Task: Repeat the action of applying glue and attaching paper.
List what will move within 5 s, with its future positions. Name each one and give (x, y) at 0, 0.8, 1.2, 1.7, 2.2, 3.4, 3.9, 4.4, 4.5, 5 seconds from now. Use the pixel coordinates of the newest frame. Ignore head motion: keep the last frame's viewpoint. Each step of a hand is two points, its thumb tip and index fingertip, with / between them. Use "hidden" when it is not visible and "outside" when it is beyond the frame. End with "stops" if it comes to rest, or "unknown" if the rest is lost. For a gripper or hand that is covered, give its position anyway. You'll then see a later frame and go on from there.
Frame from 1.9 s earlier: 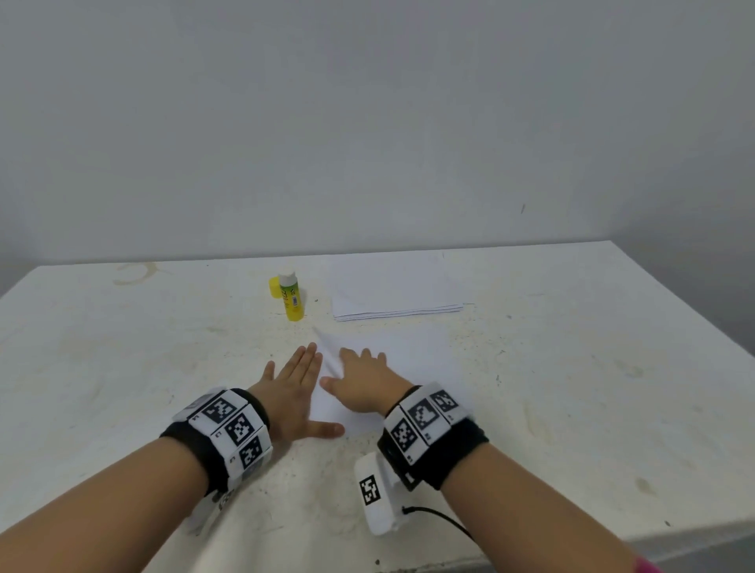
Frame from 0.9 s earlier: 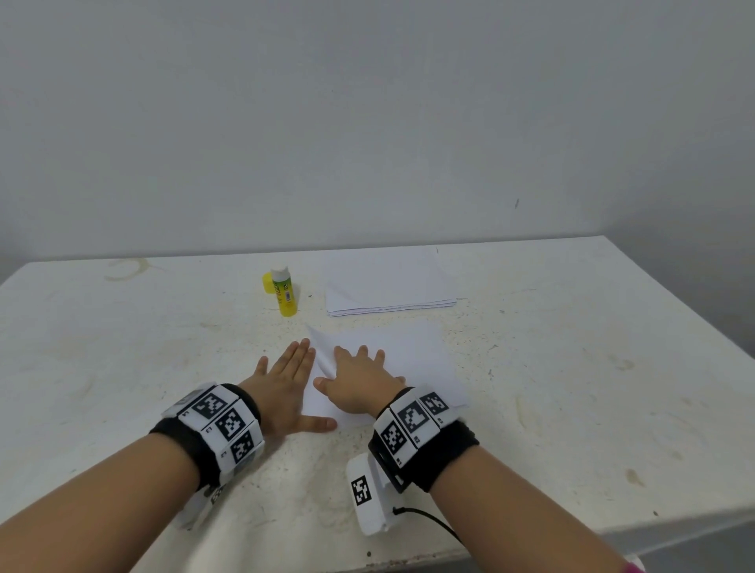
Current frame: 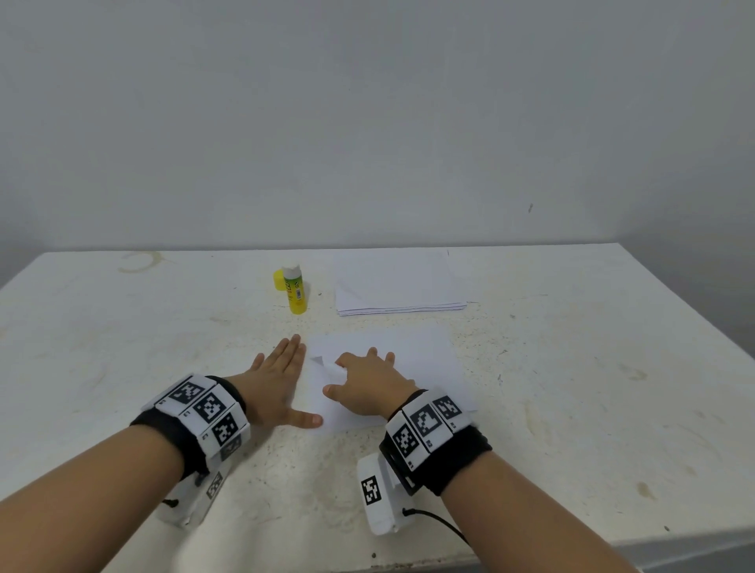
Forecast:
white paper sheet: (389, 376) (389, 376) (389, 376) (389, 376) (389, 376) (389, 376) (389, 376) (382, 376) (379, 378) (375, 389)
left hand: (331, 418)/(301, 343) (324, 419)/(300, 345) (326, 421)/(302, 345) (326, 420)/(301, 345) (327, 420)/(301, 344) (327, 389)/(302, 343) (333, 421)/(314, 342) (327, 428)/(315, 343) (337, 402)/(311, 351) (342, 407)/(332, 340)
right hand: (325, 385)/(340, 360) (323, 429)/(340, 364) (326, 422)/(338, 361) (325, 422)/(338, 362) (327, 420)/(336, 361) (337, 399)/(336, 366) (336, 402)/(317, 341) (418, 407)/(430, 325) (416, 404)/(434, 336) (419, 403)/(431, 359)

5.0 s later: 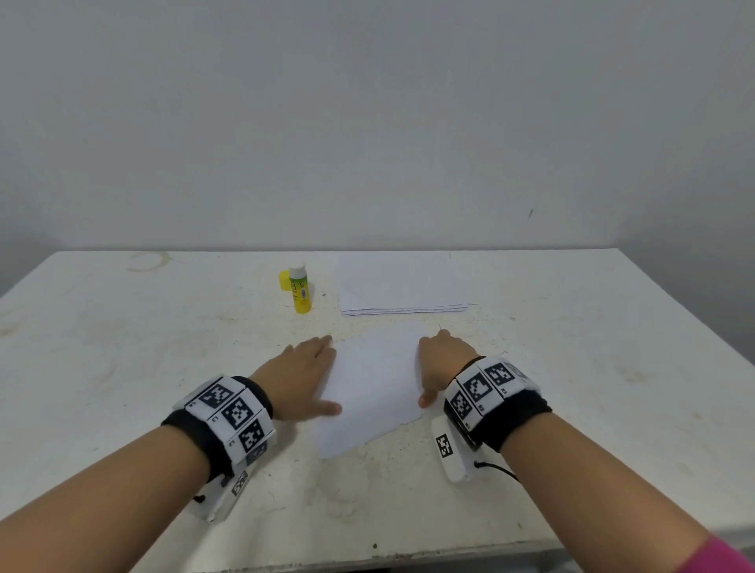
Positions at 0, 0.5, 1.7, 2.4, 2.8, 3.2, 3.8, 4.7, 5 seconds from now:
left hand: (345, 403)/(336, 339) (344, 443)/(331, 351) (338, 456)/(325, 350) (337, 439)/(309, 352) (328, 461)/(310, 351) (326, 459)/(299, 348) stops
right hand: (420, 401)/(432, 359) (375, 440)/(375, 345) (444, 385)/(417, 324) (403, 377)/(381, 326) (338, 446)/(329, 347) (303, 395)/(324, 345) (411, 418)/(382, 329) (418, 365)/(425, 286) (420, 368)/(412, 352)

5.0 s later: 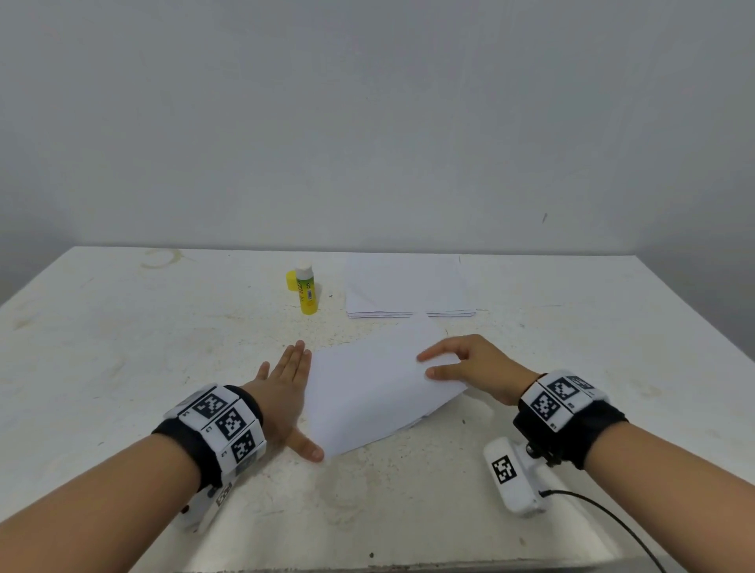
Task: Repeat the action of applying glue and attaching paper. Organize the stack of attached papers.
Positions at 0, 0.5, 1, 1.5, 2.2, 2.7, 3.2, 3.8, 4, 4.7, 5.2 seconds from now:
white paper sheet: (382, 380) (405, 315) (404, 282) (404, 283) hidden hidden hidden hidden hidden hidden hidden
stack of white papers: (408, 285) (408, 285) (408, 285) (408, 285) (399, 279) (400, 277) (413, 307) (388, 323) (383, 332) (380, 337) (373, 336)
left hand: (329, 464)/(304, 348) (327, 461)/(307, 351) (322, 455)/(305, 350) (321, 460)/(307, 351) (324, 458)/(310, 351) (323, 457)/(310, 350) (349, 411)/(350, 340) (327, 340)/(329, 342) (335, 355)/(332, 347) (326, 351)/(333, 350) (316, 353)/(324, 363)
right hand: (425, 374)/(417, 357) (458, 316)/(446, 295) (446, 287)/(441, 275) (434, 306)/(472, 249) (435, 303)/(470, 258) (442, 285)/(439, 266) (460, 324)/(447, 304) (443, 352)/(437, 341) (439, 352)/(432, 334) (434, 352)/(427, 340) (427, 352)/(416, 348)

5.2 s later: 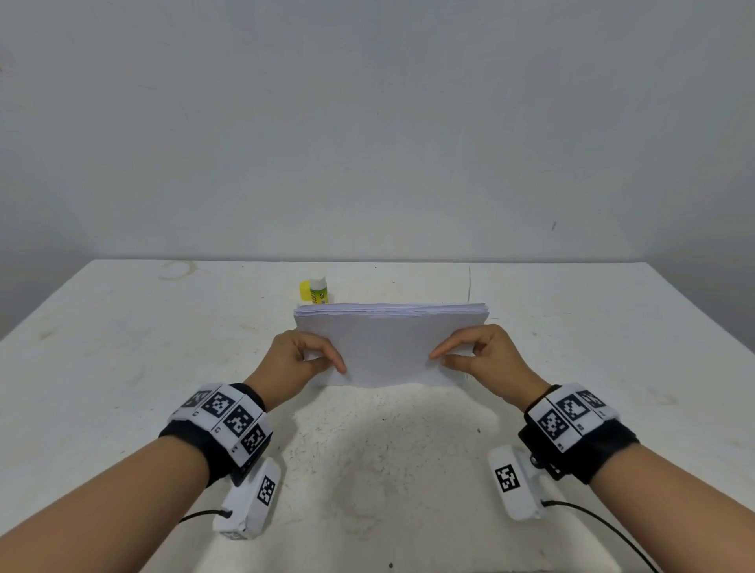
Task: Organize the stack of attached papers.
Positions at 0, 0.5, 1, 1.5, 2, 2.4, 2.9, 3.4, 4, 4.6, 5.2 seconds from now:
stack of white papers: (392, 345) (391, 343) (392, 341) (392, 339) (392, 338) (392, 337) (393, 337) (391, 337) (393, 343) (395, 362) (393, 376)
left hand: (331, 362)/(341, 372) (331, 362)/(345, 366) (334, 364)/(345, 368) (331, 359)/(345, 364) (333, 358)/(348, 363) (331, 358)/(346, 365) (330, 358)/(345, 364) (329, 360)/(343, 371) (328, 363)/(343, 378) (335, 385)/(348, 344) (366, 395)/(350, 348)
right hand: (441, 361)/(431, 357) (446, 347)/(447, 341) (454, 320)/(454, 288) (460, 309)/(463, 300) (465, 305)/(468, 302) (460, 301)/(466, 303) (475, 302)/(476, 304) (462, 319)/(470, 305) (449, 386)/(441, 368) (453, 374)/(436, 367) (400, 391)/(415, 352)

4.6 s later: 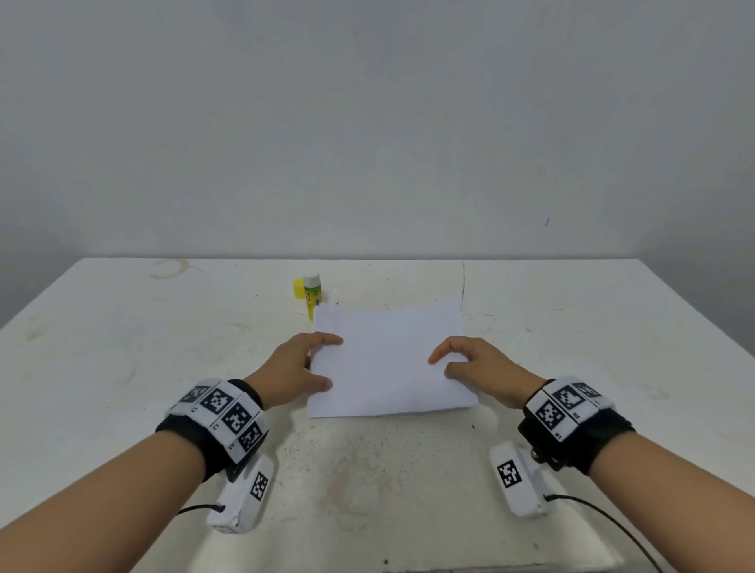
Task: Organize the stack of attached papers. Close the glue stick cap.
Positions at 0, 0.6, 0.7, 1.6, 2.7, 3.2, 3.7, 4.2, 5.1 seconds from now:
yellow glue stick: (313, 297) (313, 297) (313, 297) (312, 280) (357, 230) (339, 208) (276, 208) (294, 207) (338, 223)
yellow glue cap: (298, 288) (298, 288) (298, 288) (298, 288) (298, 288) (298, 288) (298, 288) (335, 243) (379, 234)
left hand: (329, 383)/(342, 341) (361, 393)/(345, 346) (361, 393)/(343, 347) (329, 310)/(310, 283) (365, 268)/(343, 233) (350, 245)/(325, 223) (279, 224)/(281, 224) (302, 237)/(308, 231) (363, 247)/(363, 236)
right hand: (447, 370)/(430, 364) (394, 388)/(409, 349) (379, 398)/(390, 344) (369, 401)/(382, 350) (369, 302)/(388, 291) (353, 290)/(381, 274) (331, 302)/(299, 273) (338, 249)/(337, 240) (377, 220)/(381, 242)

